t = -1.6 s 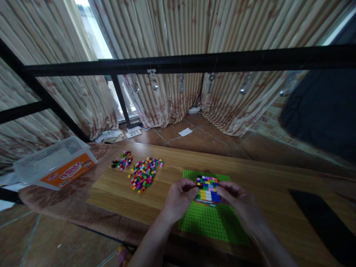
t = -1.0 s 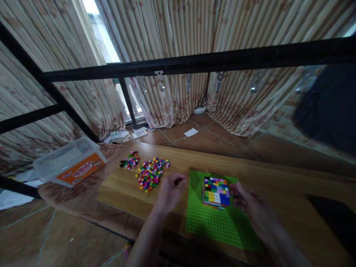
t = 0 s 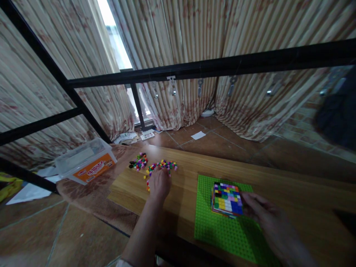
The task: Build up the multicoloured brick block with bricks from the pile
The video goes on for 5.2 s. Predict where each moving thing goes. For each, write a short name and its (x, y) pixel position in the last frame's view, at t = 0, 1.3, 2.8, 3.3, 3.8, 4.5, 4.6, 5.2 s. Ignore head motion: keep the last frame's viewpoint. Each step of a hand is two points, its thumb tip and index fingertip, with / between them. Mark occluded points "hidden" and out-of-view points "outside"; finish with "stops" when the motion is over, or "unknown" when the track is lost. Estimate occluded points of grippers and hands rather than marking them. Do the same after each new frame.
small yellow brick: hidden (225, 198) (236, 197) hidden hidden hidden hidden hidden
left hand: (167, 175)/(168, 176) (226, 202)/(228, 199) (233, 199)/(238, 199) (236, 202)/(240, 207) (236, 206)/(241, 206) (217, 190)/(223, 186) (218, 191)/(224, 188) (225, 200)/(234, 202)
right hand: (241, 194)/(237, 198) (229, 204)/(226, 198) (248, 191)/(245, 189) (249, 190)/(245, 190) (248, 190)/(245, 192) (234, 200)/(232, 201) stops

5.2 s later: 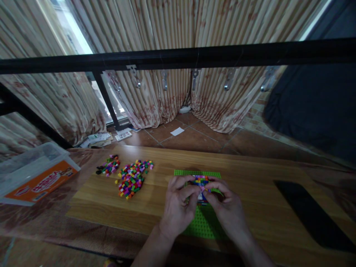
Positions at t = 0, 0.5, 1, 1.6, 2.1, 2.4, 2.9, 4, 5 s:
small pink brick: hidden hidden hidden hidden (180, 181) (196, 191) (179, 179) (188, 186) (201, 187)
left hand: (197, 192)/(204, 192) (198, 196)/(206, 197) (150, 167)/(150, 166) (152, 167)/(155, 167) (180, 180)/(179, 180) (198, 192)/(196, 189) (182, 181)/(180, 179) (188, 188)/(192, 182) (198, 192)/(203, 186)
right hand: (204, 190)/(204, 191) (204, 190)/(204, 191) (210, 186)/(208, 185) (212, 185)/(209, 184) (210, 188)/(207, 182) (200, 194)/(192, 185) (208, 187)/(205, 186) (201, 188)/(206, 189) (210, 182)/(207, 182)

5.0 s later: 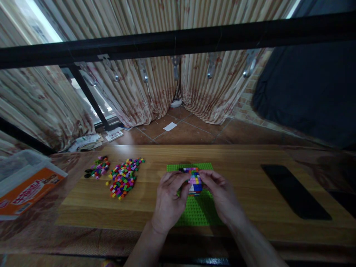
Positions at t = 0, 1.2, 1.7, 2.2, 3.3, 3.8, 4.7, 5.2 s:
small lilac brick: hidden hidden hidden hidden (183, 180) (185, 180) (170, 175) (176, 178)
left hand: (189, 184)/(194, 178) (140, 171)/(142, 165) (132, 172)/(133, 168) (134, 170)/(137, 169) (183, 183)/(184, 179) (185, 182)/(186, 180) (171, 174)/(172, 172) (176, 179)/(178, 177)
right hand: (200, 173)/(198, 174) (189, 179)/(194, 167) (196, 173)/(196, 169) (199, 171)/(199, 167) (187, 183)/(183, 180) (188, 183)/(185, 180) (189, 185)/(184, 183) (189, 183)/(186, 184)

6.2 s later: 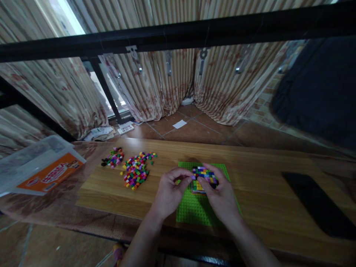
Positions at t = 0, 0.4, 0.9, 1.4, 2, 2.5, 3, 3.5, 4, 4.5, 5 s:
small pink brick: hidden hidden hidden hidden hidden hidden hidden (168, 169) (199, 183) (198, 181) hidden
left hand: (191, 178)/(195, 179) (195, 180)/(200, 182) (197, 181)/(201, 185) (199, 182)/(198, 182) (187, 175)/(186, 175) (129, 169)/(131, 166) (143, 168)/(147, 168) (167, 169)/(169, 170) (196, 184)/(202, 186) (196, 185)/(199, 180) (196, 187)/(200, 181)
right hand: (200, 177)/(202, 165) (210, 170)/(205, 165) (201, 175)/(203, 165) (201, 177)/(202, 166) (219, 169)/(212, 163) (220, 169)/(213, 166) (218, 168)/(211, 167) (223, 166)/(215, 164) (221, 166)/(212, 165) (208, 173)/(209, 164) (199, 178)/(206, 162)

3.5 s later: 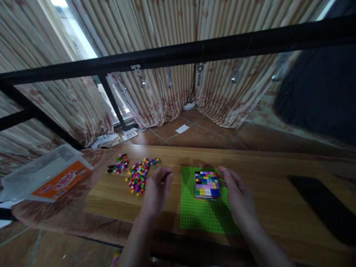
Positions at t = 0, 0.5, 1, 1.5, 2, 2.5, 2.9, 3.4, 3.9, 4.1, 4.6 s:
small pink brick: (171, 175) (202, 188) (202, 186) hidden hidden hidden hidden hidden hidden hidden hidden
small pink brick: hidden hidden hidden hidden hidden hidden hidden hidden hidden (173, 176) (209, 191)
left hand: (171, 174)/(172, 175) (200, 190)/(205, 192) (200, 190)/(203, 185) (200, 193)/(203, 186) (197, 194)/(201, 185) (157, 180)/(162, 177) (141, 176)/(144, 173) (145, 175)/(146, 174) (148, 170)/(149, 170) (173, 174)/(175, 174) (205, 189)/(211, 188)
right hand: (226, 171)/(218, 169) (224, 171)/(215, 170) (211, 178)/(212, 169) (202, 183)/(209, 167) (202, 183)/(209, 168) (217, 174)/(216, 170) (217, 174)/(214, 171) (217, 174)/(213, 171) (218, 173)/(215, 171) (223, 171)/(220, 169) (223, 172)/(219, 169)

